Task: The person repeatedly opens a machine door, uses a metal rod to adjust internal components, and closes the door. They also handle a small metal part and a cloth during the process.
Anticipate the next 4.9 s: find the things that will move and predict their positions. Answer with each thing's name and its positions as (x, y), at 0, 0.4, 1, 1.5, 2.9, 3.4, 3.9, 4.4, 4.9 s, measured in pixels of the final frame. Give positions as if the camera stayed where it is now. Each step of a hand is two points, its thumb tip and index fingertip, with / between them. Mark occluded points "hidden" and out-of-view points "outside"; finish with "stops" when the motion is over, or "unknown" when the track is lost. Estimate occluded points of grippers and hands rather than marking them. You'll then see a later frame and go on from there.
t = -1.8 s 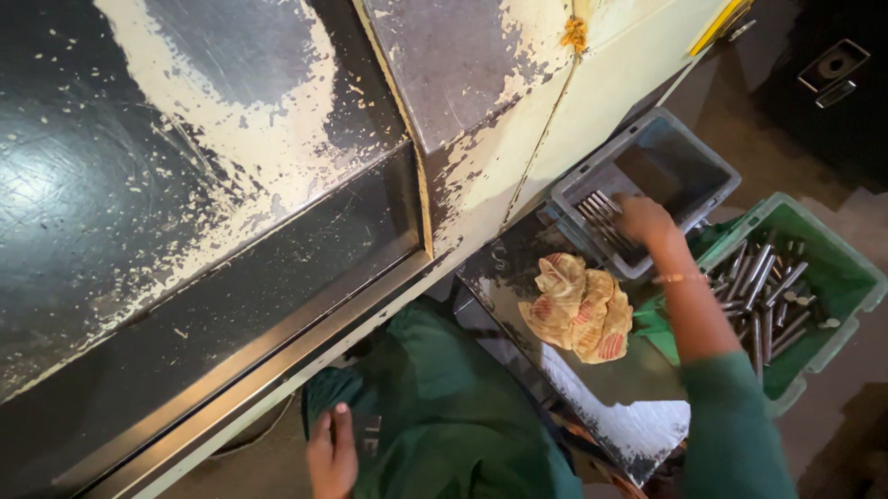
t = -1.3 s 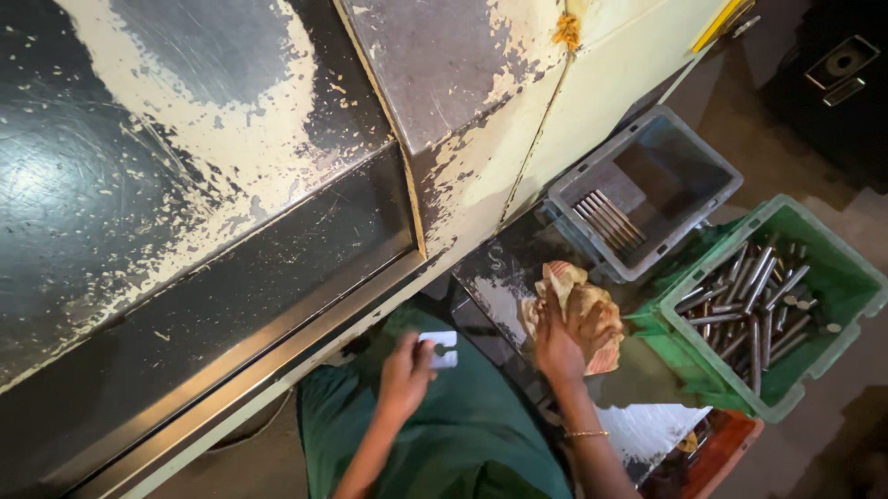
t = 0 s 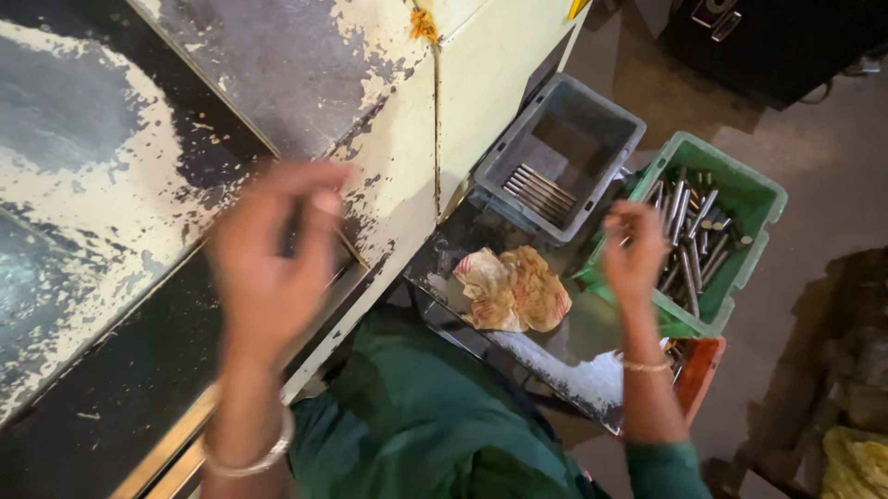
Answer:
steel rod: hidden hidden hidden (664, 157) (657, 176) (652, 186) (650, 191) stops
right hand: (611, 222)/(620, 214) (721, 223)/(751, 221) (749, 191)/(769, 194) (656, 158)/(676, 148) (646, 175)/(680, 169) (640, 184)/(667, 184) (640, 187)/(668, 183) (637, 193)/(663, 193) (643, 189)/(670, 185)

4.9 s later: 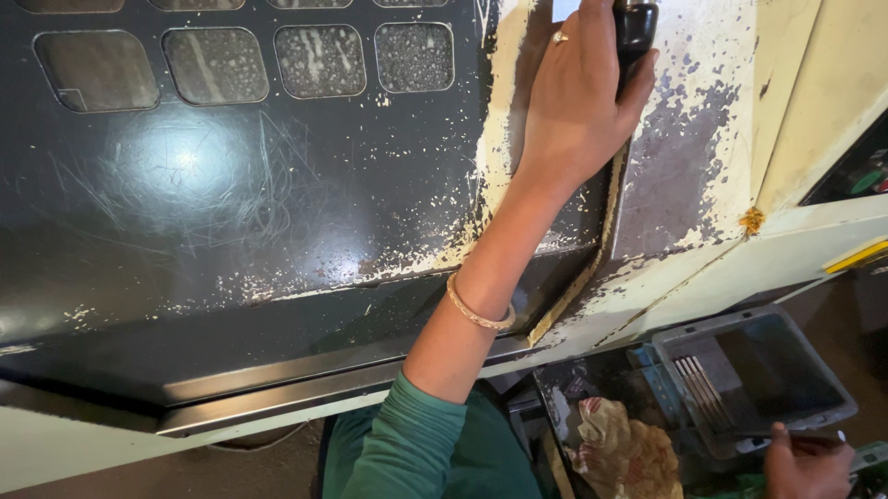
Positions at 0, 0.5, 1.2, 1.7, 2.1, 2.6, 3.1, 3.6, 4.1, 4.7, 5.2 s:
left hand: (654, 54)/outside (655, 54)/(623, 9) (660, 50)/(627, 4) (661, 47)/(628, 4) (660, 49)/(630, 6) (658, 49)/(627, 6) (656, 47)/(622, 8) (672, 50)/outside (687, 56)/(637, 15) (670, 63)/(633, 18) (669, 64)/(632, 24)

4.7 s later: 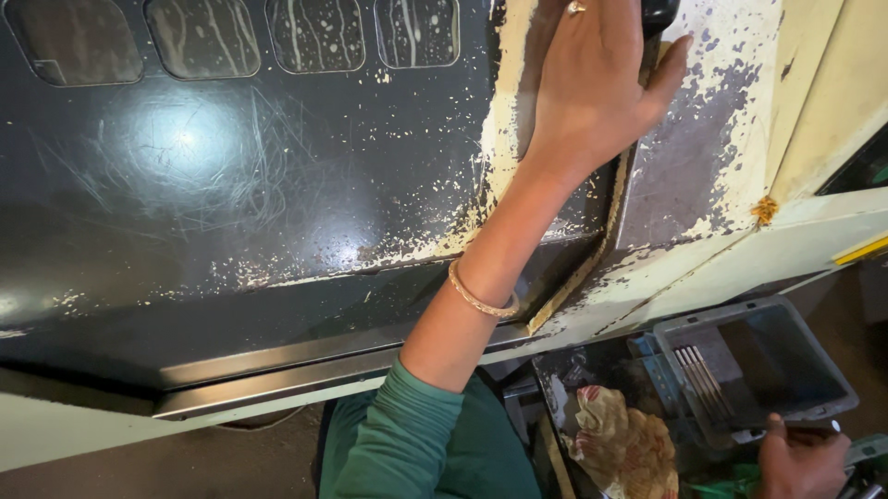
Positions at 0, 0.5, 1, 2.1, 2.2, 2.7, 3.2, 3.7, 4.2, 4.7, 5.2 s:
left hand: (686, 40)/outside (683, 41)/outside (681, 33)/outside (648, 41)/(629, 10) (648, 41)/(627, 9) (638, 41)/(625, 7) (643, 40)/(627, 11) (644, 44)/(628, 12) (648, 41)/(633, 13) (648, 41)/(633, 6) (646, 38)/(632, 5)

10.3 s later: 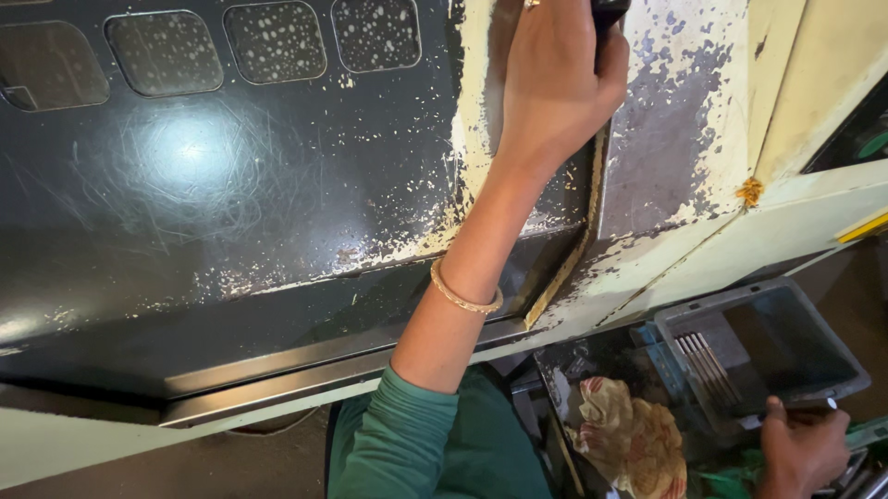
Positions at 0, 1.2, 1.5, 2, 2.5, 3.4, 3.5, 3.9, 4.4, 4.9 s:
left hand: (616, 31)/outside (598, 40)/outside (600, 42)/outside (597, 48)/outside (593, 48)/outside (599, 48)/outside (599, 49)/outside (598, 47)/outside stops

